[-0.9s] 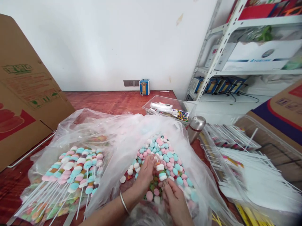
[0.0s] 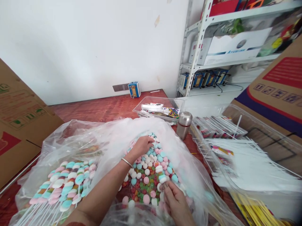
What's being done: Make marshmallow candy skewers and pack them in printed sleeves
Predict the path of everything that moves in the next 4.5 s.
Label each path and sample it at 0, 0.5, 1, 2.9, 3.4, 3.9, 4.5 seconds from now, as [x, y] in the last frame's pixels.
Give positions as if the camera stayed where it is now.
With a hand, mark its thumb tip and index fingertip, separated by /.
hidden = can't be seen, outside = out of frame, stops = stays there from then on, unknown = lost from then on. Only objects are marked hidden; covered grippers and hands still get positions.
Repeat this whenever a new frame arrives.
blue and white marshmallow skewer: [161, 175] [171, 159] [162, 165] [146, 171] [147, 175] [127, 176] [58, 182]
white and blue marshmallow: hidden [157, 154] [149, 157] [140, 160] [142, 163] [116, 166] hidden
left hand: [152, 144]/[155, 143] [159, 155]/[158, 151] [152, 160]/[151, 156] [139, 155]/[145, 160] [139, 159]/[148, 165] [109, 166]/[115, 160] [74, 162]/[64, 155]
right hand: [163, 183]/[164, 194] [167, 171]/[165, 169] [164, 177]/[161, 183] unknown

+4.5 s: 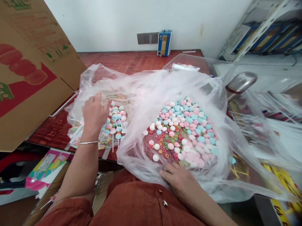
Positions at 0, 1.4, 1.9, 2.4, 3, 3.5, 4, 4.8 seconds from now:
pink marshmallow skewer on white stick: hidden [167, 136] [217, 179] [184, 154] [220, 135] [214, 156] [210, 157] [189, 149]
left hand: [110, 101]/[100, 93] [143, 159]/[139, 165] [171, 145]/[172, 141] [182, 149]/[178, 151] [175, 158]/[175, 162] [174, 144]/[175, 148] [176, 135]/[179, 135] [181, 135]/[179, 132]
right hand: [168, 174]/[161, 176] [170, 142]/[168, 143] [195, 171]/[185, 174] [186, 159]/[186, 158] [202, 133]/[204, 138] [208, 158]/[203, 153] [206, 157]/[201, 164] [196, 161]/[185, 149]

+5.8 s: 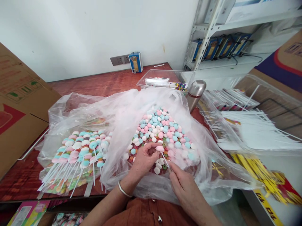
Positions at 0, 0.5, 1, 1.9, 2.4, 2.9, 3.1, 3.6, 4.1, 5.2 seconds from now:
pink marshmallow skewer on white stick: [166, 161] [163, 160] [178, 159] [172, 163] [176, 164] [174, 165] [174, 165] [173, 162] [177, 157] [179, 157]
pink marshmallow: [160, 149] [164, 161] hidden hidden hidden hidden hidden hidden hidden hidden
left hand: [163, 152]/[162, 146] [160, 165]/[166, 160] [158, 146]/[161, 147] [168, 152]/[168, 151] [166, 155]/[168, 156] [169, 155]/[168, 152] [171, 157]/[169, 156] [171, 157]/[170, 157] [165, 143]/[170, 141] [173, 140]/[171, 134]
right hand: [170, 170]/[161, 162] [165, 168]/[160, 172] [178, 163]/[179, 172] [175, 169]/[177, 180] [179, 171]/[181, 182] [176, 172]/[179, 184] [176, 173]/[178, 184] [176, 171]/[171, 173] [180, 161]/[177, 168] [181, 161]/[178, 170]

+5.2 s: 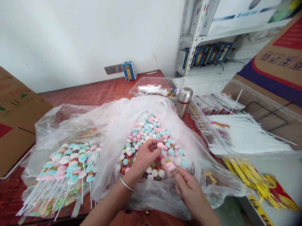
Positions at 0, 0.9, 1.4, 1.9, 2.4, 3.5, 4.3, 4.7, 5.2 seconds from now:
pink marshmallow skewer on white stick: [170, 166] [167, 162] [170, 161] [168, 166] [167, 171] [163, 168] [154, 165] [156, 165] [154, 158]
pink marshmallow: [161, 146] [164, 151] hidden hidden hidden hidden hidden hidden hidden
left hand: [163, 148]/[162, 142] [164, 155]/[166, 150] [145, 153]/[149, 152] [155, 158]/[157, 159] [148, 156]/[151, 157] [149, 157]/[151, 158] [147, 150]/[152, 150] [148, 152]/[155, 158] [148, 143]/[152, 140]
right hand: [172, 171]/[170, 179] [168, 167]/[167, 176] [172, 167]/[172, 176] [171, 174]/[174, 185] [174, 181]/[174, 186] [170, 173]/[170, 181] [161, 176]/[156, 176] [160, 172]/[156, 161] [156, 161]/[155, 170]

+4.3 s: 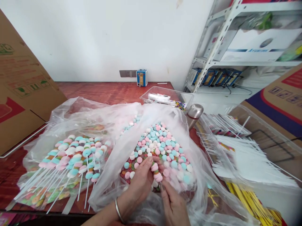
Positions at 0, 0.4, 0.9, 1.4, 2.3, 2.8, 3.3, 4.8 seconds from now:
pink marshmallow skewer on white stick: [157, 174] [159, 175] [158, 167] [163, 169] [173, 169] [174, 170] [174, 171] [169, 167]
pink marshmallow: hidden hidden hidden hidden hidden hidden [163, 141] [165, 150]
left hand: [153, 157]/[157, 158] [154, 160]/[160, 167] [154, 150]/[157, 148] [162, 142]/[167, 141] [154, 153]/[154, 148] [157, 152]/[159, 152] [161, 146]/[163, 148] [165, 153]/[168, 149]
right hand: [163, 187]/[157, 186] [162, 183]/[158, 171] [160, 171]/[157, 180] [166, 174]/[161, 183] [175, 174]/[173, 185] [175, 177]/[172, 186] [175, 177]/[172, 186] [171, 172]/[168, 179]

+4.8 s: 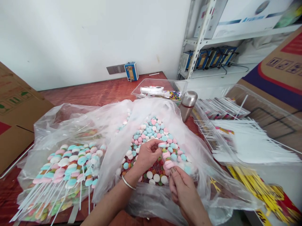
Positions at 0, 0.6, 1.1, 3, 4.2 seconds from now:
pink marshmallow skewer on white stick: [168, 161] [166, 156] [158, 157] [43, 163] hidden
pink marshmallow: [162, 145] [163, 143] [151, 146] hidden hidden
left hand: [162, 148]/[165, 144] [160, 145]/[159, 135] [153, 142]/[155, 143] [56, 151]/[53, 145] [111, 194]/[124, 189]
right hand: [169, 167]/[168, 174] [166, 164]/[163, 171] [164, 179]/[160, 172] unknown

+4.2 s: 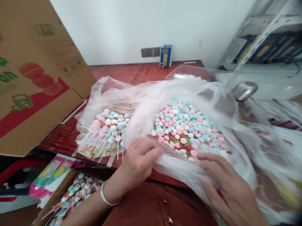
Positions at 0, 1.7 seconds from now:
plastic bag of marshmallows and gummies: [186, 132] [174, 119]
left hand: [152, 153]/[163, 154] [203, 120]/[203, 118]
right hand: [200, 175]/[192, 169] [199, 161]/[194, 156]

